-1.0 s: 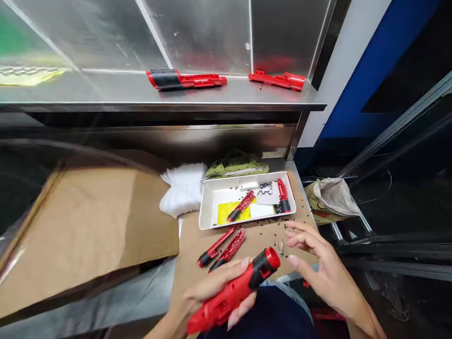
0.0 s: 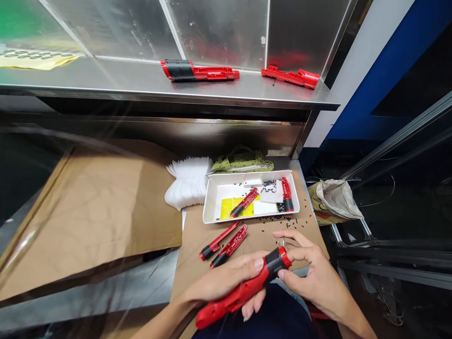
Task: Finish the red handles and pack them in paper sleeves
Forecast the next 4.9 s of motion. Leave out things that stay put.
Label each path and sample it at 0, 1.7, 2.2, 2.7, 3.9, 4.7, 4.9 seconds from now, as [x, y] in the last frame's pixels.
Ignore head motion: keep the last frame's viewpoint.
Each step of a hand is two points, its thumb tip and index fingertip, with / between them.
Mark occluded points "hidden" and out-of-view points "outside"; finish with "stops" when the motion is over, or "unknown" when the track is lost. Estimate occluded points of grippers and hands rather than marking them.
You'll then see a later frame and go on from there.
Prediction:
red handle with black grip: [244, 289] hidden hidden hidden outside [241, 293] [241, 294]

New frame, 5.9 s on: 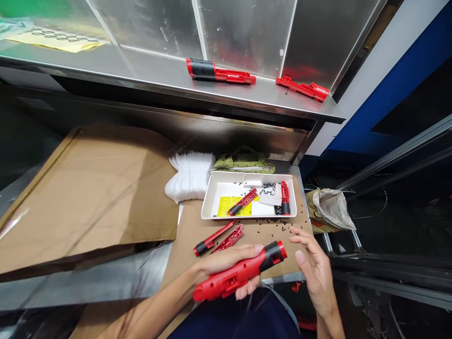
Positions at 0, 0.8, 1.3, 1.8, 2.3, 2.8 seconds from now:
red handle with black grip: [240, 273] [242, 281] [244, 281] [247, 279] [267, 255] [261, 264]
left hand: [265, 245]/[269, 266] [271, 259]/[281, 270] [274, 258]/[274, 277] [273, 254]/[282, 263] [275, 263]/[280, 233] [268, 272]/[273, 237]
right hand: [298, 251]/[287, 246] [277, 272]/[272, 271] [279, 273]/[275, 273] [287, 266]/[278, 259] [290, 252]/[280, 242] [288, 243]/[273, 241]

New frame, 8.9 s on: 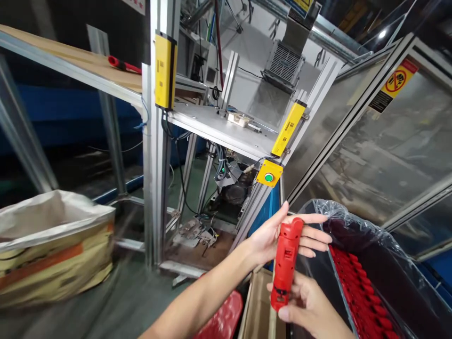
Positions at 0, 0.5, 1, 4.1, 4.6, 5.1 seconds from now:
plain red handle shell: [285, 264] [290, 277] [304, 269] [218, 113] stops
red handle with black grip: [126, 66] [126, 66] [126, 66] [126, 66] [108, 63] outside
left hand: [289, 201]/[325, 222] [294, 202]/[332, 218] [314, 205]/[375, 253] [78, 43]/[90, 50] [114, 63]/[109, 61] outside/[8, 127]
right hand: [279, 322]/[269, 285] outside/[277, 304] [279, 305]/[278, 274] unknown

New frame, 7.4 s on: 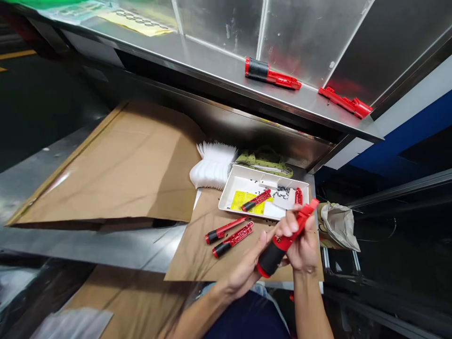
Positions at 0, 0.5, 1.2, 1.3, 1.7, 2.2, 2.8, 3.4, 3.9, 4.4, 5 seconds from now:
red handle with black grip: [286, 238] [256, 217] [288, 225] [288, 227] [289, 231] [292, 235] stops
metal nail clippers: [283, 251] [281, 249] [306, 268] [300, 271] [298, 273] [298, 274] [297, 275] [300, 279] stops
left hand: [263, 231]/[284, 224] [251, 217]/[258, 211] [279, 221]/[295, 222] [277, 223]/[296, 223] [277, 226]/[297, 226] [280, 228]/[298, 227] [282, 227]/[301, 231] [285, 226]/[301, 232] [285, 229]/[301, 230] [287, 227]/[298, 229] [290, 226]/[298, 231]
right hand: [313, 215]/[295, 209] [279, 248]/[283, 245] [303, 271]/[321, 272] [298, 271]/[313, 274] [298, 274]/[311, 281] [296, 277]/[305, 283] [297, 273]/[306, 284] [298, 278]/[309, 288] [295, 278]/[307, 289] [298, 278]/[312, 285] [301, 281]/[310, 295]

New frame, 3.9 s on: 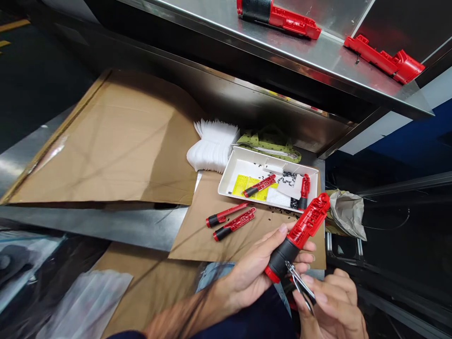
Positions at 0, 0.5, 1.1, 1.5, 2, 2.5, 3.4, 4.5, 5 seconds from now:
red handle with black grip: [299, 238] [297, 237] [297, 237] [296, 238] [296, 244] [288, 248] [296, 264] [302, 264] [295, 250]
metal nail clippers: [299, 283] [302, 282] [300, 283] [302, 283] [301, 288] [308, 301] [323, 328] [303, 325] [334, 253]
left hand: [286, 226]/[307, 230] [289, 225]/[303, 228] [293, 226]/[303, 231] [287, 227]/[303, 234] [287, 232]/[303, 237] [276, 235]/[297, 248] [287, 249]/[308, 259] [292, 252]/[305, 255] [282, 237]/[306, 251]
right hand: [295, 287]/[309, 305] [299, 288]/[316, 302] [302, 290]/[312, 310] [303, 294]/[318, 308] [298, 291]/[310, 312] [395, 290]/[368, 287] [316, 334]/outside [299, 329]/outside [330, 258]/[337, 253]

